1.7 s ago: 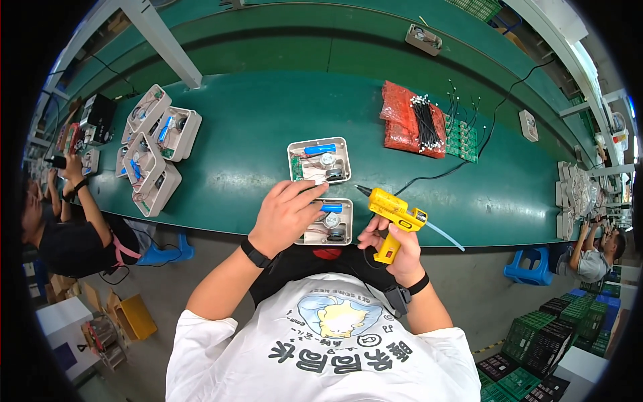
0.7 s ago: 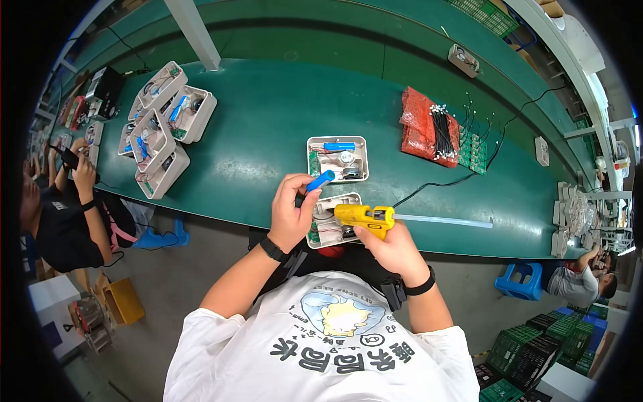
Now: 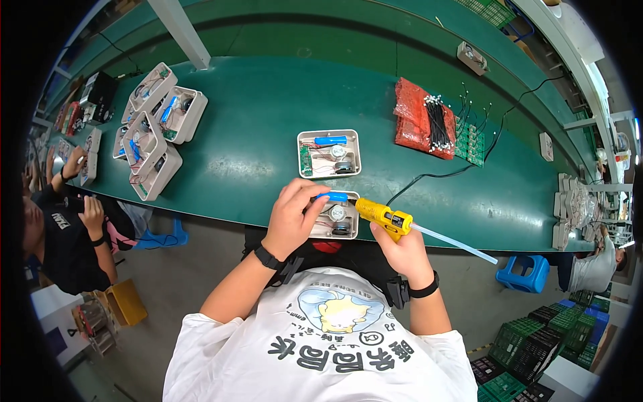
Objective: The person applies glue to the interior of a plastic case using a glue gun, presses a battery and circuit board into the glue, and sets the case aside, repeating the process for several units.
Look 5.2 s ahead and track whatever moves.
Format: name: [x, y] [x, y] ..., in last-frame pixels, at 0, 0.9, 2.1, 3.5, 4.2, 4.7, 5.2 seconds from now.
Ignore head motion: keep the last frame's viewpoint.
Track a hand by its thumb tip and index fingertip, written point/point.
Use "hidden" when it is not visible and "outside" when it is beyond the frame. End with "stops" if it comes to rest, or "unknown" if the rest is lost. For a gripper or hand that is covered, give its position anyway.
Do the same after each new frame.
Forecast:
yellow hot glue gun: [385, 217] [383, 212] [390, 219] [366, 216] [364, 214] [355, 207] [405, 200]
beige plastic case with electronics: [331, 215] [333, 213] [319, 205] [301, 205] [299, 207] [296, 212] [235, 148]
blue cylindrical battery: [333, 197] [335, 200] [335, 199] [325, 199] [325, 199] [325, 199] [230, 139]
left hand: [324, 199]/[325, 190] [321, 198]/[318, 190] [325, 200]/[320, 190] [304, 210]/[318, 189] [307, 211]/[318, 189] [302, 210]/[314, 188] [219, 162]/[219, 144]
right hand: [373, 228]/[375, 217] [372, 223]/[372, 213] [379, 231]/[371, 223] [357, 228]/[352, 219] [355, 227]/[350, 226] [349, 221]/[344, 215] [400, 209]/[390, 209]

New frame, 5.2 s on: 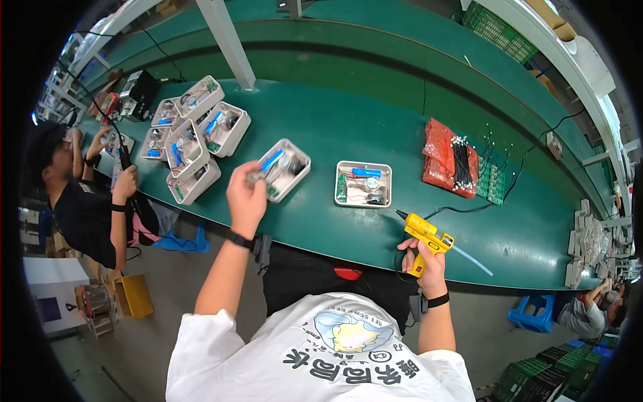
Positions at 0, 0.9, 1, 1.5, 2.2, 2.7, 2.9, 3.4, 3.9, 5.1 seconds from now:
yellow hot glue gun: [426, 234] [429, 234] [428, 234] [389, 243] [395, 245] [398, 248] [398, 250] [398, 243] [400, 255] [376, 246]
beige plastic case with electronics: [280, 170] [438, 113] stops
beige plastic case with electronics: [363, 185] [347, 240] stops
blue cylindrical battery: [272, 161] [374, 68] [374, 68] [374, 68] [374, 68] [374, 68] [374, 68] [374, 68] [374, 68] hidden
blue cylindrical battery: [367, 172] [355, 228] [353, 227] [323, 202] [348, 212] [353, 224] [354, 226] [357, 227] [356, 228] [348, 226]
left hand: [255, 181]/[257, 164] [343, 238]/[345, 220] [343, 229]/[342, 222] [329, 214]/[328, 207] [337, 219]/[341, 208] [343, 228]/[341, 219] [344, 230]/[342, 220] [345, 222]/[347, 211] [342, 228]/[347, 219] [328, 231]/[348, 218]
right hand: [421, 242]/[412, 242] [421, 243]/[413, 241] [421, 244]/[413, 242] [383, 253]/[374, 247] [387, 254]/[381, 251] [388, 259]/[384, 259] [389, 261]/[384, 256] [389, 254]/[383, 250] [391, 262]/[386, 259] [366, 257]/[364, 253]

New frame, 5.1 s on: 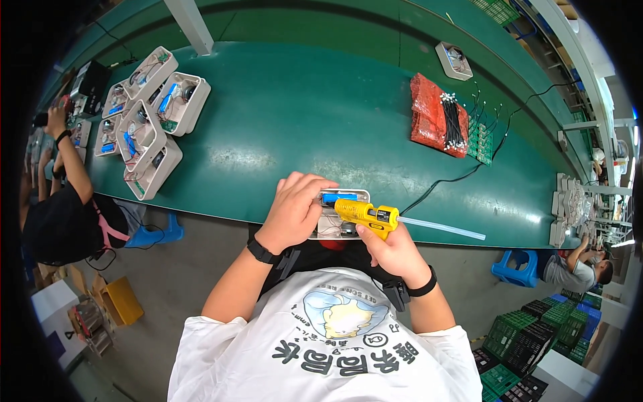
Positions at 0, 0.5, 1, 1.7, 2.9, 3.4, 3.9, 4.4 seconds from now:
yellow hot glue gun: [368, 215] [378, 215] [369, 214] [369, 210] [421, 199] [420, 198] [422, 198] [426, 200]
beige plastic case with electronics: [339, 214] [337, 214] [337, 214] [337, 214] [513, 80] stops
beige plastic case with electronics: [140, 134] [140, 134] [140, 134] [140, 134] [140, 134] [141, 138] [184, 146] [289, 175]
beige plastic case with electronics: [151, 72] [151, 72] [151, 72] [151, 72] [151, 72] [148, 81] [230, 61] [349, 143]
blue cylindrical battery: [130, 143] [130, 143] [130, 143] [130, 143] hidden [129, 148] [162, 167] hidden
blue cylindrical battery: hidden hidden hidden hidden [154, 76] [151, 85] [220, 81] [333, 153]
left hand: [312, 203]/[332, 187] [324, 196]/[336, 187] [322, 196]/[336, 189] [315, 196]/[328, 186] [136, 106]/[136, 90] [135, 116]/[135, 106] [185, 108]/[187, 91] [302, 157]/[315, 138]
right hand: [358, 229]/[354, 224] [368, 229]/[364, 221] [359, 230]/[358, 219] [358, 224]/[360, 209] [416, 206]/[409, 204] [413, 204]/[405, 203] [415, 206]/[407, 204] [418, 208]/[409, 207]

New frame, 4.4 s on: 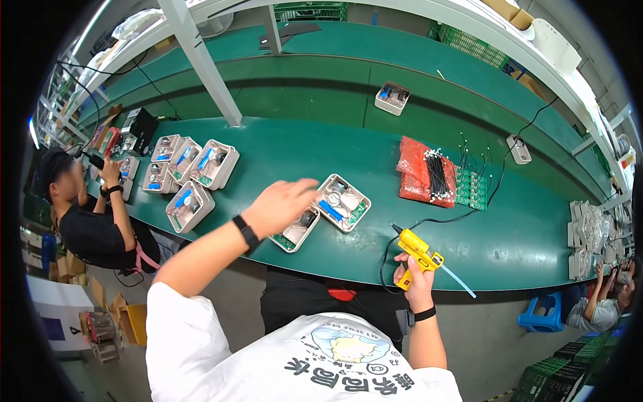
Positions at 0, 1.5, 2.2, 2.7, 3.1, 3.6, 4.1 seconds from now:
yellow hot glue gun: [418, 250] [428, 248] [428, 248] [419, 256] [416, 267] [382, 271] [370, 268]
beige plastic case with electronics: [294, 228] [303, 246] [323, 257] [342, 270] [343, 271] [344, 266] [344, 266]
beige plastic case with electronics: [342, 202] [287, 207] [329, 214] stops
blue cylindrical battery: hidden [296, 226] [334, 235] [334, 235] [337, 246] [316, 241] [321, 235]
blue cylindrical battery: [331, 211] [284, 197] [332, 203] stops
left hand: [306, 215]/[315, 199] [285, 223]/[279, 196] [319, 266]/[315, 244] [337, 277]/[331, 266] [339, 262]/[337, 257] [325, 256]/[321, 245] [322, 252]/[323, 240]
right hand: [410, 257]/[403, 258] [423, 256]/[414, 255] [422, 256]/[413, 256] [413, 266]/[405, 265] [406, 279]/[400, 277] [372, 282]/[369, 276] [361, 279]/[361, 272]

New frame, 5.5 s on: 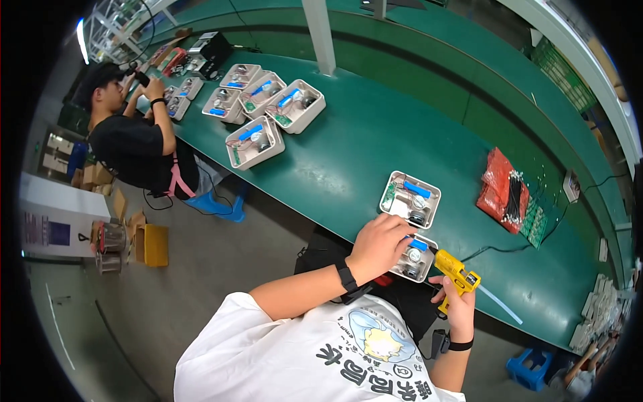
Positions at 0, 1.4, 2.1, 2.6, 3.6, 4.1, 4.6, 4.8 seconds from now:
yellow hot glue gun: [455, 272] [448, 277] [426, 263] [435, 268] [475, 264] [475, 261] [471, 271] [456, 266]
beige plastic case with electronics: [412, 257] [424, 241] [419, 234] [414, 236] [528, 134] stops
beige plastic case with electronics: [410, 199] [410, 199] [410, 199] [410, 199] [410, 199] [399, 242] stops
blue cylindrical battery: [418, 244] [437, 225] [472, 82] stops
blue cylindrical battery: [417, 189] [417, 189] [417, 189] [417, 189] [417, 189] [408, 231] [411, 229] [404, 210]
left hand: [409, 244]/[413, 234] [404, 236]/[408, 230] [385, 241]/[408, 227] [389, 244]/[407, 227] [399, 207]/[408, 156] [392, 239]/[399, 224] [395, 237]/[396, 227] [397, 222]/[395, 214]
right hand: [444, 277]/[441, 267] [437, 281]/[434, 280] [417, 271]/[414, 266] [421, 274]/[419, 268] [469, 269]/[460, 269] [467, 268]/[459, 265] [462, 278]/[453, 276] [447, 273]/[438, 265]

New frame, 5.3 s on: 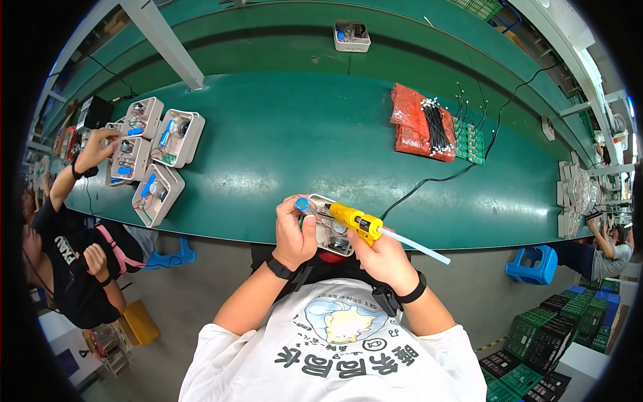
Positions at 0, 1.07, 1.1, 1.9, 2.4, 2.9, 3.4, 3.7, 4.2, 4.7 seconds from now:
yellow hot glue gun: [357, 222] [389, 234] [389, 234] [388, 230] [388, 235] [372, 236] [364, 230] [357, 224] [409, 212] [408, 209]
beige plastic case with electronics: [331, 225] [335, 229] [335, 230] [333, 228] [333, 230] [334, 231] [333, 229] [332, 227] [276, 90] [276, 90]
blue cylindrical battery: [303, 205] [341, 207] [340, 210] [341, 214] [339, 214] [329, 213] [329, 213] [329, 213] [329, 213] hidden
left hand: [312, 217]/[302, 201] [328, 214]/[328, 202] [329, 214]/[329, 204] [326, 211]/[325, 204] [327, 211]/[327, 206] [313, 220]/[326, 205] [310, 224]/[328, 205] [304, 219]/[315, 202] [248, 158]/[246, 138] [185, 170]/[169, 155]
right hand: [351, 236]/[350, 231] [380, 246]/[376, 241] [381, 246]/[376, 241] [378, 243]/[375, 235] [380, 247]/[374, 242] [364, 245]/[359, 237] [355, 243]/[352, 238] [351, 238]/[347, 230] [404, 221]/[396, 224] [404, 218]/[396, 219]

